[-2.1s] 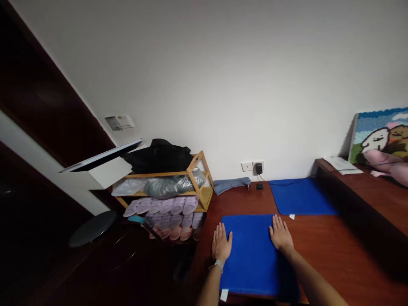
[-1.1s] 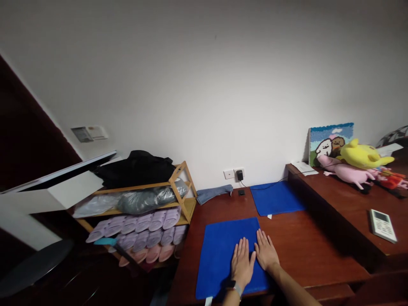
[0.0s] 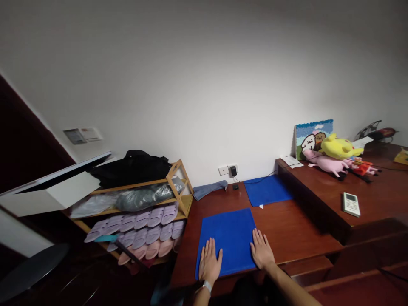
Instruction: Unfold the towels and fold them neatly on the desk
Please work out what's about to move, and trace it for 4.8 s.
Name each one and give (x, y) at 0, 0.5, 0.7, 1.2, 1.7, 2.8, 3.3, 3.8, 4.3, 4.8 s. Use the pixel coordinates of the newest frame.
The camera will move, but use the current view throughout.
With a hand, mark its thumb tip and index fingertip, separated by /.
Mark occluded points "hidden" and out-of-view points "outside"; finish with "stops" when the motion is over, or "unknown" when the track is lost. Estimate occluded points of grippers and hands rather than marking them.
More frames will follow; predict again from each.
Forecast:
right hand: (252, 242)/(253, 231) (253, 249)/(253, 236) (253, 249)/(253, 236) (253, 249)/(254, 235) (255, 250)/(255, 236) (254, 252)/(251, 240) (253, 251)/(252, 238) (255, 254)/(254, 240) stops

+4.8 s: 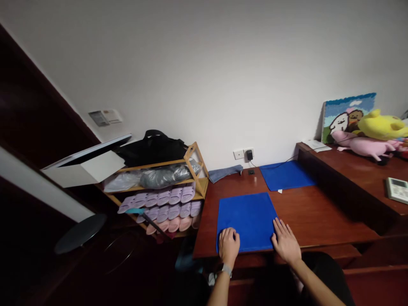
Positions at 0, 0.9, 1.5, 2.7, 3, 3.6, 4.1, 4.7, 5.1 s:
left hand: (232, 233)/(237, 234) (232, 234)/(236, 232) (239, 230)/(243, 226) (229, 232)/(224, 220) (233, 223)/(229, 213) (233, 219)/(228, 211) (226, 221)/(222, 212) (253, 203)/(252, 195) (243, 201)/(240, 194)
right hand: (275, 234)/(273, 221) (273, 236)/(273, 222) (271, 233)/(272, 221) (267, 219)/(268, 209) (267, 218)/(268, 208) (267, 219)/(267, 210) (262, 203)/(262, 196) stops

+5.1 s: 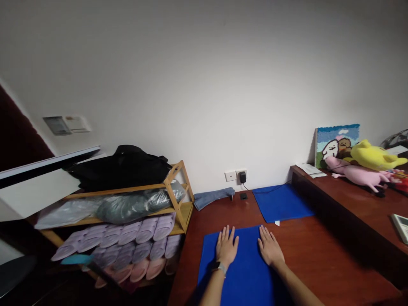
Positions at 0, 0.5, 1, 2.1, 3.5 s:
left hand: (237, 237)/(233, 227) (215, 242)/(210, 232) (255, 244)/(252, 232) (214, 247)/(209, 236) (227, 264)/(223, 247)
right hand: (259, 239)/(260, 228) (260, 240)/(261, 229) (260, 240)/(260, 228) (261, 247)/(262, 234) (266, 262)/(266, 247)

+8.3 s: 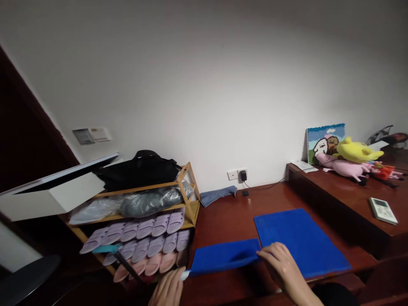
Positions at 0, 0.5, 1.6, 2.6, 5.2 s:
royal blue square towel: (224, 258) (263, 274) (296, 237) (296, 239) (280, 197)
gray-blue towel with white lettering: (217, 195) (217, 195) (217, 195) (217, 195) (239, 253)
right hand: (268, 259)/(256, 253) (316, 237)/(304, 228) (340, 253)/(336, 254) (298, 251)/(296, 242) unknown

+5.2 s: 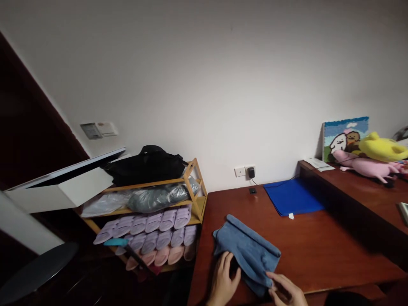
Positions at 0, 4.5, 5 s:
gray-blue towel with white lettering: (247, 252) (269, 246) (270, 250)
left hand: (235, 267)/(233, 251) (199, 272)/(201, 275) unknown

